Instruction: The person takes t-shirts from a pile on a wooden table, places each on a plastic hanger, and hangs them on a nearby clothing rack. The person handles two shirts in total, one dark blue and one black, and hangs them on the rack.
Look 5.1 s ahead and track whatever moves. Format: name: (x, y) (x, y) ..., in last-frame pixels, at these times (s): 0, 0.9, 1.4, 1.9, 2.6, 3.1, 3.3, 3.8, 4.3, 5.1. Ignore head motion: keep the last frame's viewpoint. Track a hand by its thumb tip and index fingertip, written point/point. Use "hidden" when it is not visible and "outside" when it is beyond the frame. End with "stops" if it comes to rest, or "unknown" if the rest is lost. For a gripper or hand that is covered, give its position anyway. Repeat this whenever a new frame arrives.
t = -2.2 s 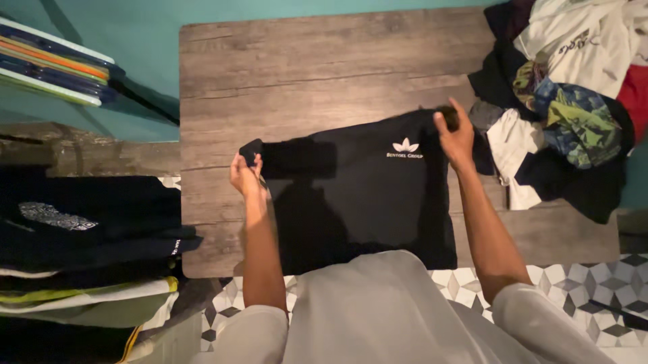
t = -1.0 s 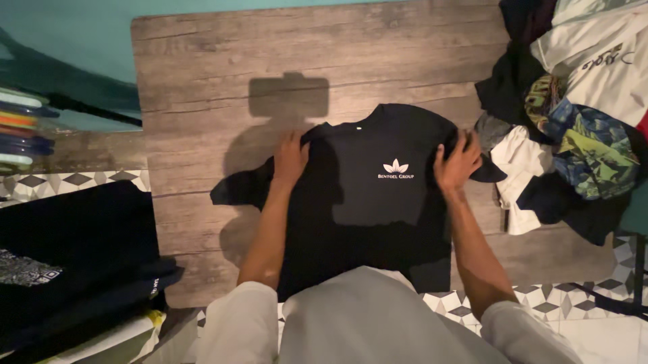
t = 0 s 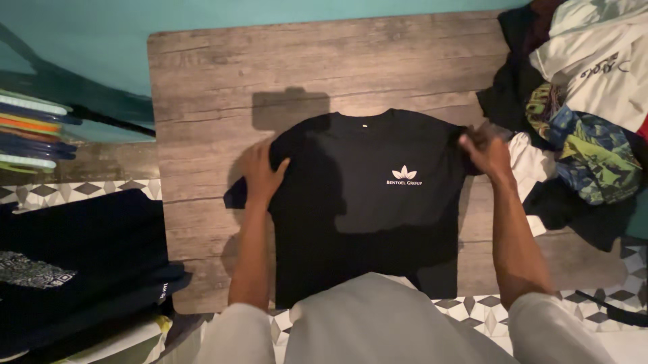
black t-shirt with white logo: (368, 207) (366, 230) (358, 227) (357, 232) (365, 243) (354, 262) (360, 272) (358, 278) (357, 276) (344, 252)
left hand: (288, 161)/(269, 139) (259, 190)/(245, 184) (222, 174)/(211, 173) (284, 258)/(269, 248) (277, 295)/(274, 292) (258, 313)/(254, 310) (280, 283)/(268, 276) (289, 291)/(276, 276) (300, 238)/(279, 218) (275, 215)/(250, 190)
right hand: (462, 140)/(473, 137) (500, 188)/(514, 178) (415, 258)/(431, 242) (419, 270)/(444, 258) (447, 295)/(451, 291) (445, 302)/(451, 299) (447, 276)/(462, 262) (415, 296)/(437, 255) (393, 260)/(408, 218) (388, 224)/(407, 183)

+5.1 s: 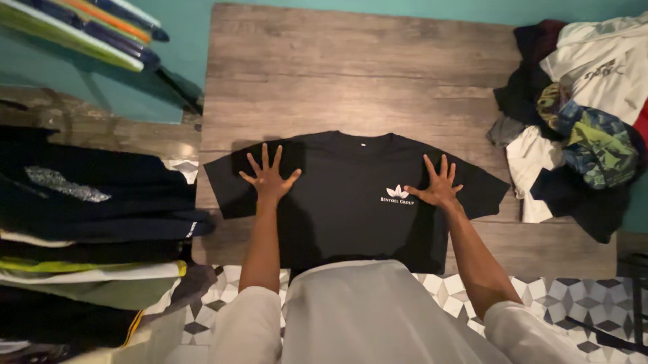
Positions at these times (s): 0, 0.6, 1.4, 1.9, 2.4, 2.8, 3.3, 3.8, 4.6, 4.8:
left hand: (301, 172)/(280, 147) (301, 233)/(295, 217) (316, 230)/(309, 212) (344, 205)/(339, 185) (345, 206)/(341, 185) (343, 206)/(340, 185) (347, 205)/(343, 184) (305, 159)/(307, 141) (303, 133)/(293, 111) (309, 146)/(299, 128)
right hand: (405, 193)/(426, 157) (347, 237)/(352, 216) (390, 234)/(401, 214) (375, 199)/(372, 179) (389, 184)/(390, 164) (384, 160)/(389, 136) (369, 180)/(374, 158) (366, 192)/(368, 171) (401, 136)/(410, 119) (385, 150)/(398, 131)

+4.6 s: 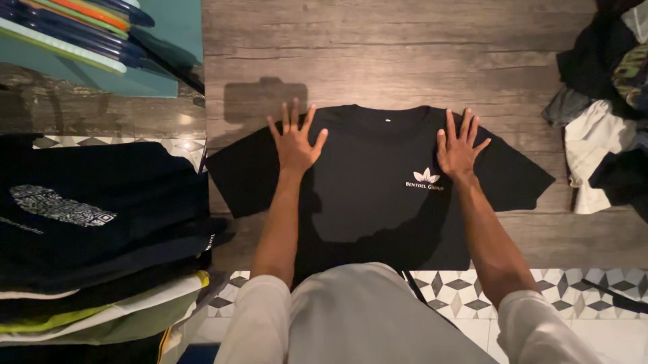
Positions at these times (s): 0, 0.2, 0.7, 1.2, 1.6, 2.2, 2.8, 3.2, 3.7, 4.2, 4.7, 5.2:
black t-shirt with white logo: (383, 208) (383, 208) (379, 202) (376, 193) (376, 189) (373, 169) stops
left hand: (324, 132)/(312, 106) (331, 147)/(319, 127) (349, 129)/(336, 101) (305, 147)/(289, 126) (296, 138)/(279, 114) (320, 130)/(307, 104) (285, 245)/(274, 235) (275, 276)/(270, 277) (319, 273)/(313, 266) (320, 283)/(315, 277) (267, 265)/(261, 263) (176, 252)/(169, 247)
right hand: (439, 132)/(450, 111) (420, 149)/(436, 126) (393, 144)/(425, 107) (439, 145)/(460, 123) (449, 140)/(468, 117) (433, 130)/(446, 104) (454, 234)/(472, 225) (463, 271)/(468, 272) (439, 257)/(446, 250) (407, 253)/(409, 246) (353, 252)/(354, 247) (241, 235)/(241, 230)

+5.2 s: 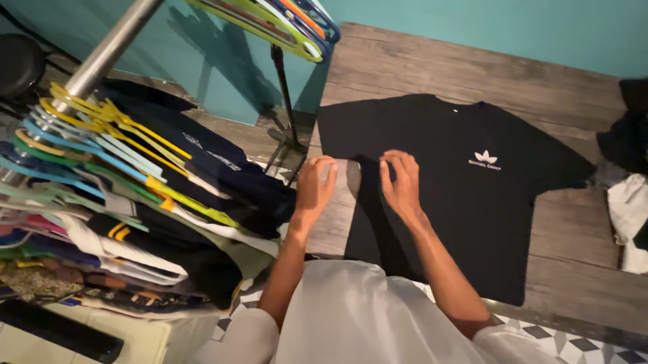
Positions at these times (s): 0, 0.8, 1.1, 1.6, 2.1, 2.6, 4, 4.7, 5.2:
black t-shirt with white logo: (446, 186) (446, 186) (446, 186) (446, 186) (446, 186) (446, 186) (446, 186) (446, 205) (435, 232)
lime green plastic hanger: (258, 22) (229, 7) (227, 9) (233, 15) (322, 84) (402, 191) (512, 175) (535, 189) (535, 189)
left hand: (335, 167)/(332, 162) (251, 17)/(239, 17) (257, 24)/(248, 25) (266, 31)/(261, 27) (298, 75)/(297, 74) (372, 182)/(372, 185) (415, 203)/(409, 189) (409, 269)/(404, 231) (391, 283)/(388, 258)
right hand: (384, 163)/(384, 159) (303, 50)/(304, 31) (298, 55)/(297, 46) (311, 66)/(310, 55) (416, 123)/(410, 121) (468, 217)/(465, 215) (511, 196)/(529, 183) (485, 290)/(509, 245) (499, 310)/(499, 274)

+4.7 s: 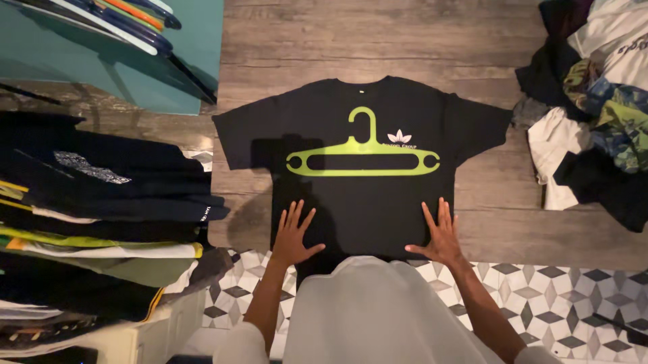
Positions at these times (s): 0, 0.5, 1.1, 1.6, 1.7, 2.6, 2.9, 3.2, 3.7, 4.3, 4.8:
black t-shirt with white logo: (364, 171) (358, 200) (361, 197) (361, 197) (361, 197) (365, 187) (367, 190) (367, 186) (366, 185) (362, 181) (357, 177)
lime green plastic hanger: (362, 153) (362, 153) (362, 153) (362, 153) (359, 149) (380, 108) (417, 73) (408, 45) (387, 29) (384, 4) (378, 1)
left hand: (324, 246)/(313, 209) (310, 263)/(304, 238) (283, 171)/(273, 156) (300, 171)/(291, 161) (312, 168)/(306, 157) (331, 123)/(337, 120) (331, 122)/(336, 121) (335, 118)/(338, 116) (331, 115)/(335, 112) (326, 110)/(329, 110) (325, 105)/(324, 104)
right hand: (405, 251)/(425, 203) (424, 267)/(419, 232) (447, 168)/(460, 150) (392, 197)/(406, 166) (380, 214)/(388, 169) (402, 198)/(411, 162) (445, 163)/(453, 123) (446, 129)/(437, 84) (429, 101)/(406, 69) (424, 91)/(400, 59) (418, 91)/(396, 56)

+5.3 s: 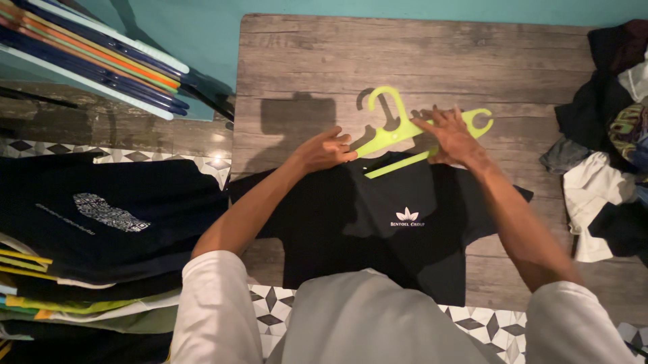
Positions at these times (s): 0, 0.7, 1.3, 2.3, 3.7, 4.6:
lime green plastic hanger: (401, 140) (411, 142) (398, 147) (386, 156) (370, 159) (359, 175)
left hand: (345, 150)/(350, 152) (350, 162)/(344, 156) (348, 145)/(348, 140) (372, 150)/(372, 133) (396, 158)/(411, 149) (391, 178)/(408, 169)
right hand: (431, 164)/(412, 120) (443, 171)/(426, 126) (427, 175)/(418, 129) (405, 187)/(406, 142) (416, 189)/(416, 169) (471, 208)/(460, 197)

